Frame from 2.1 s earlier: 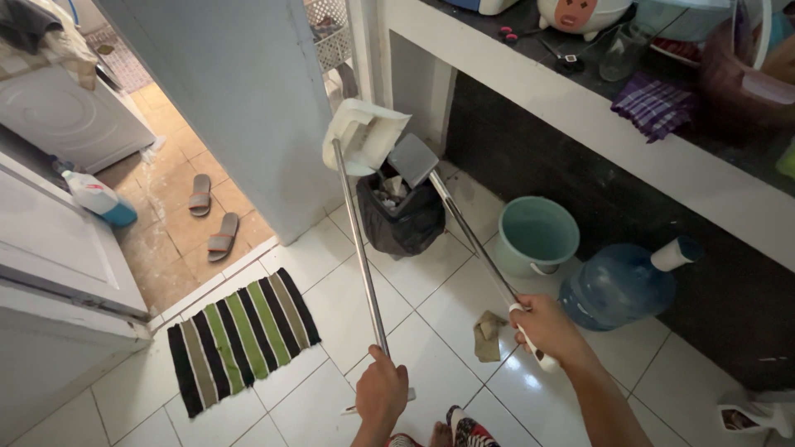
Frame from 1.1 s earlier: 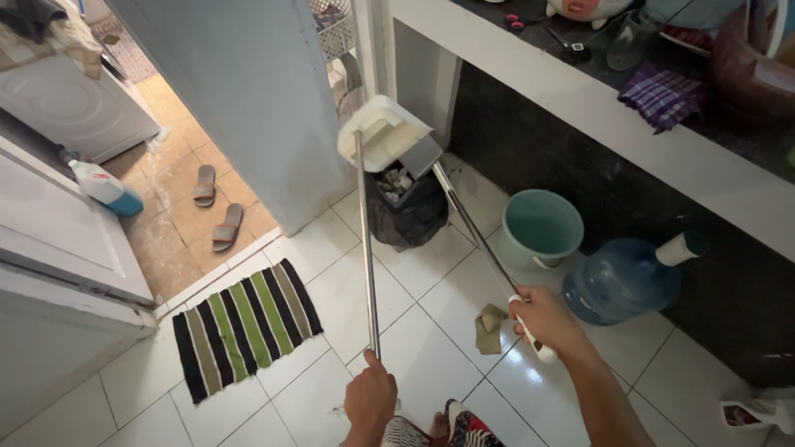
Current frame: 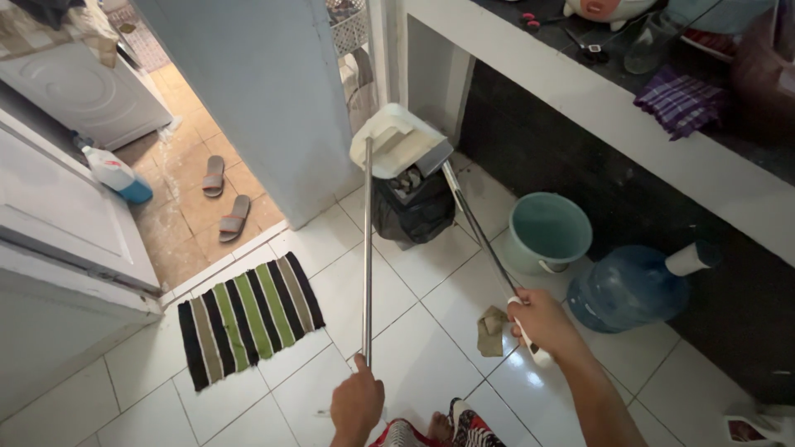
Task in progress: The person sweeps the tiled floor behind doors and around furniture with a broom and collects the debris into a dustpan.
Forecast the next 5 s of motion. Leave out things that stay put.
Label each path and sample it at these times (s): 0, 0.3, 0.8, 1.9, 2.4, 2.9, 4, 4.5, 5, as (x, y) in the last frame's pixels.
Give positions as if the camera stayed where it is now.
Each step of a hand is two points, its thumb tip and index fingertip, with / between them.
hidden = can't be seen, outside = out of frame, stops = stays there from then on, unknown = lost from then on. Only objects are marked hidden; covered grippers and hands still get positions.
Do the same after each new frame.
white long-handled dustpan: (388, 149) (388, 147) (388, 141) (294, 212) (189, 309) (22, 445) (39, 295) (25, 269) outside
white broom with metal handle: (486, 242) (483, 244) (484, 251) (475, 293) (388, 376) (212, 439) (30, 329) (28, 305) outside
grey trash bin swing lid: (434, 156) (435, 158) (435, 158) (383, 179) (383, 179) (383, 179) hidden hidden hidden
left hand: (380, 383)/(358, 359) (374, 378)/(353, 353) (375, 376)/(355, 349) (355, 394)/(350, 394) (264, 424)/(267, 429) outside (113, 258)/(121, 261) (126, 228)/(122, 228) outside/(6, 272)
right hand: (512, 307)/(512, 318) (509, 311)/(509, 322) (509, 319)/(507, 331) (519, 357)/(517, 369) (428, 424)/(429, 421) outside (57, 283)/(51, 338) (41, 299)/(43, 301) outside

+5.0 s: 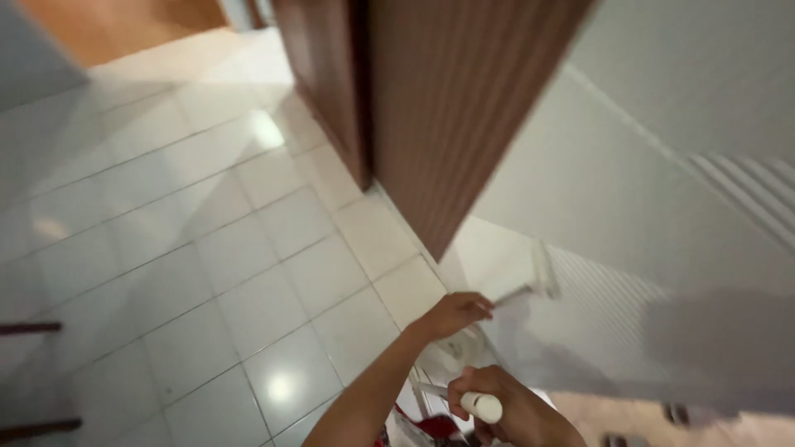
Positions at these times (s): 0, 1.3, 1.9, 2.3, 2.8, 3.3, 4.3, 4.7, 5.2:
white broom with metal handle: (442, 392) (77, 255) outside outside outside outside outside outside outside
left hand: (481, 316)/(488, 307) (164, 228)/(163, 215) (41, 129)/(35, 123) outside outside outside (3, 188)/(2, 189) outside outside
right hand: (460, 370)/(472, 415) (43, 180)/(96, 203) outside outside outside outside outside outside outside

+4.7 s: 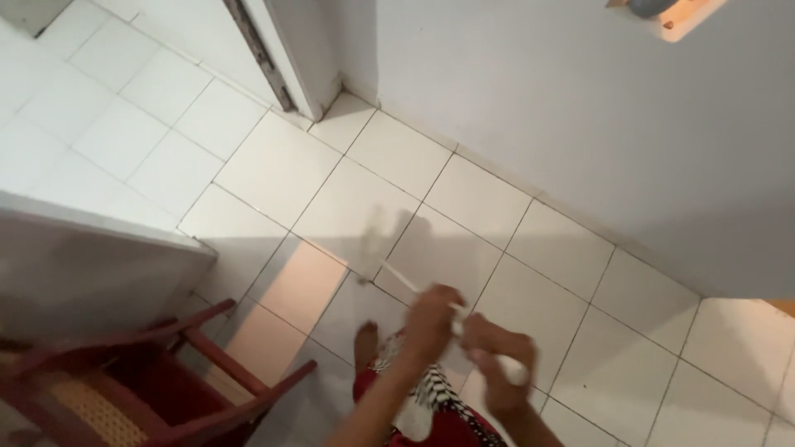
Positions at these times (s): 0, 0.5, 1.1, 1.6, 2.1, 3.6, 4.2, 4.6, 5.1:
white broom with metal handle: (410, 286) (301, 219) (466, 256) (276, 110) (369, 138) (383, 83) (318, 37) (280, 14) outside
left hand: (449, 314)/(458, 306) (325, 256)/(325, 240) (485, 311)/(484, 302) (302, 175)/(307, 167) (383, 199)/(389, 191) (373, 153)/(382, 149) (327, 89)/(333, 87) (300, 78)/(305, 75) (304, 67)/(308, 62)
right hand: (477, 349)/(475, 357) (316, 259)/(320, 262) (485, 299)/(478, 301) (293, 143)/(298, 158) (371, 153)/(367, 153) (345, 73)/(340, 86) (315, 24)/(311, 34) (287, 20)/(289, 26) (292, 3)/(293, 6)

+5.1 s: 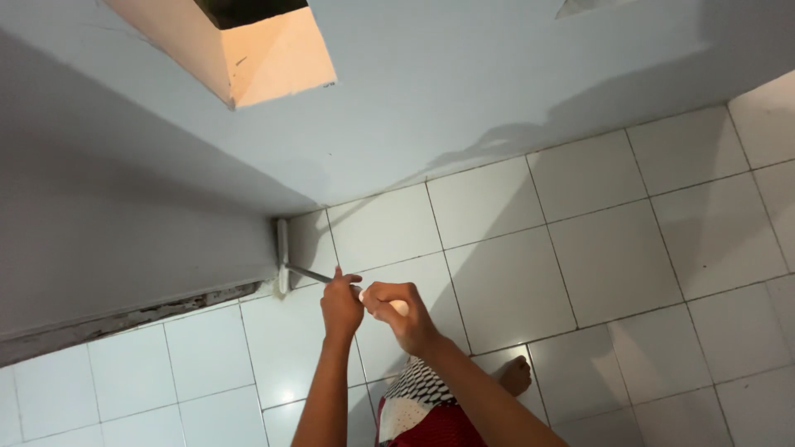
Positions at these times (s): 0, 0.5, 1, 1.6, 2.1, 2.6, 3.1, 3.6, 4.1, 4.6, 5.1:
white broom with metal handle: (319, 278) (321, 281) (365, 277) (492, 283) (498, 283) (508, 243) (686, 263) (460, 275) (663, 341) (528, 323) (650, 381)
left hand: (368, 289)/(363, 278) (363, 295)/(364, 284) (399, 297)/(404, 284) (518, 315)/(524, 306) (512, 324)/(520, 307) (519, 270)/(520, 260) (682, 315)/(699, 303) (462, 326)/(468, 299) (648, 383)/(663, 380) (519, 371)/(538, 371) (628, 423)/(644, 430)
right hand: (381, 308)/(385, 310) (388, 315)/(392, 312) (441, 328)/(449, 336) (553, 344)/(551, 349) (596, 381)/(576, 379) (586, 282)/(582, 291) (770, 359)/(759, 361) (527, 341)/(531, 336) (721, 424)/(719, 432) (652, 436)/(630, 435) outside

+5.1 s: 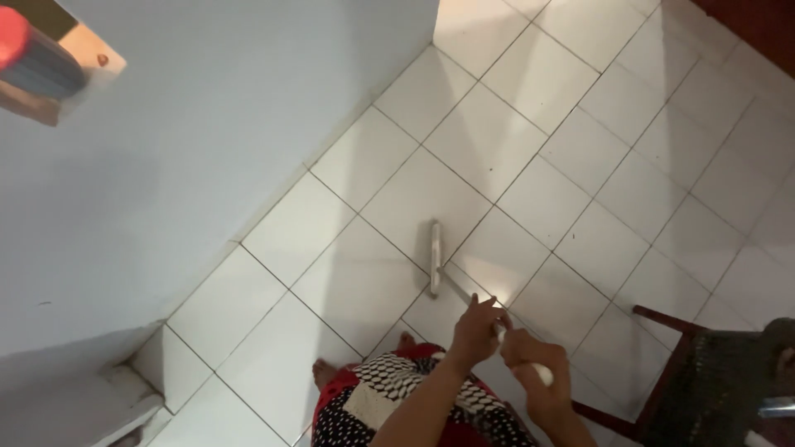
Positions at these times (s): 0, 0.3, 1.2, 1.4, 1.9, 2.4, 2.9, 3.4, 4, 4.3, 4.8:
white broom with metal handle: (465, 296) (417, 305) (412, 306) (410, 306) (406, 320) (396, 322) (285, 334) (422, 332) (312, 223) (399, 147) (365, 99)
left hand: (493, 328)/(503, 326) (472, 350)/(470, 326) (444, 352)/(446, 337) (436, 351)/(437, 335) (428, 366)/(430, 357) (427, 370)/(428, 364) (332, 375)/(337, 364) (435, 383)/(433, 377) (350, 271)/(355, 261) (418, 211)/(423, 204) (386, 167)/(389, 164)
right hand: (518, 364)/(520, 370) (516, 364)/(514, 369) (437, 357)/(441, 370) (436, 366)/(441, 376) (432, 378)/(433, 390) (421, 400)/(424, 410) (331, 408)/(326, 409) (402, 409)/(404, 417) (340, 261)/(336, 265) (401, 194)/(399, 203) (393, 146)/(389, 148)

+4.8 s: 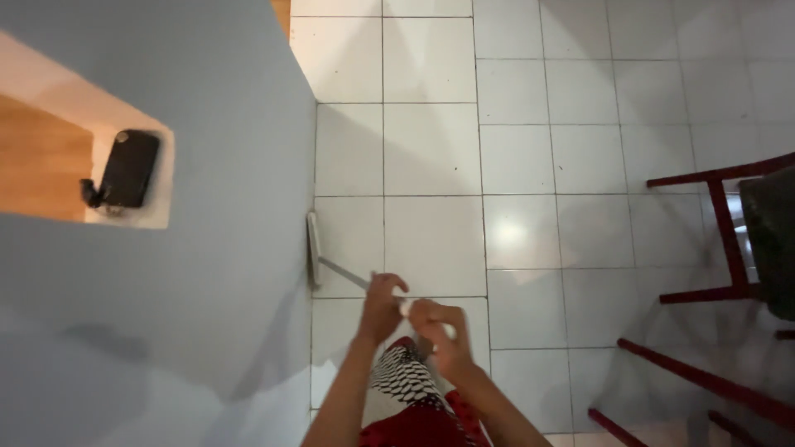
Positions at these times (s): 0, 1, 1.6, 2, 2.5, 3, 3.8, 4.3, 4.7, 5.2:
white broom with metal handle: (356, 279) (619, 343) (638, 348) (749, 379) outside outside outside (721, 429) outside outside
left hand: (407, 301)/(408, 299) (614, 381)/(618, 382) (596, 354)/(596, 347) (704, 400)/(715, 400) outside outside outside outside outside outside
right hand: (426, 325)/(424, 328) (647, 333)/(638, 358) (610, 340)/(609, 345) (716, 413)/(741, 416) outside outside outside (645, 397)/(650, 392) outside outside

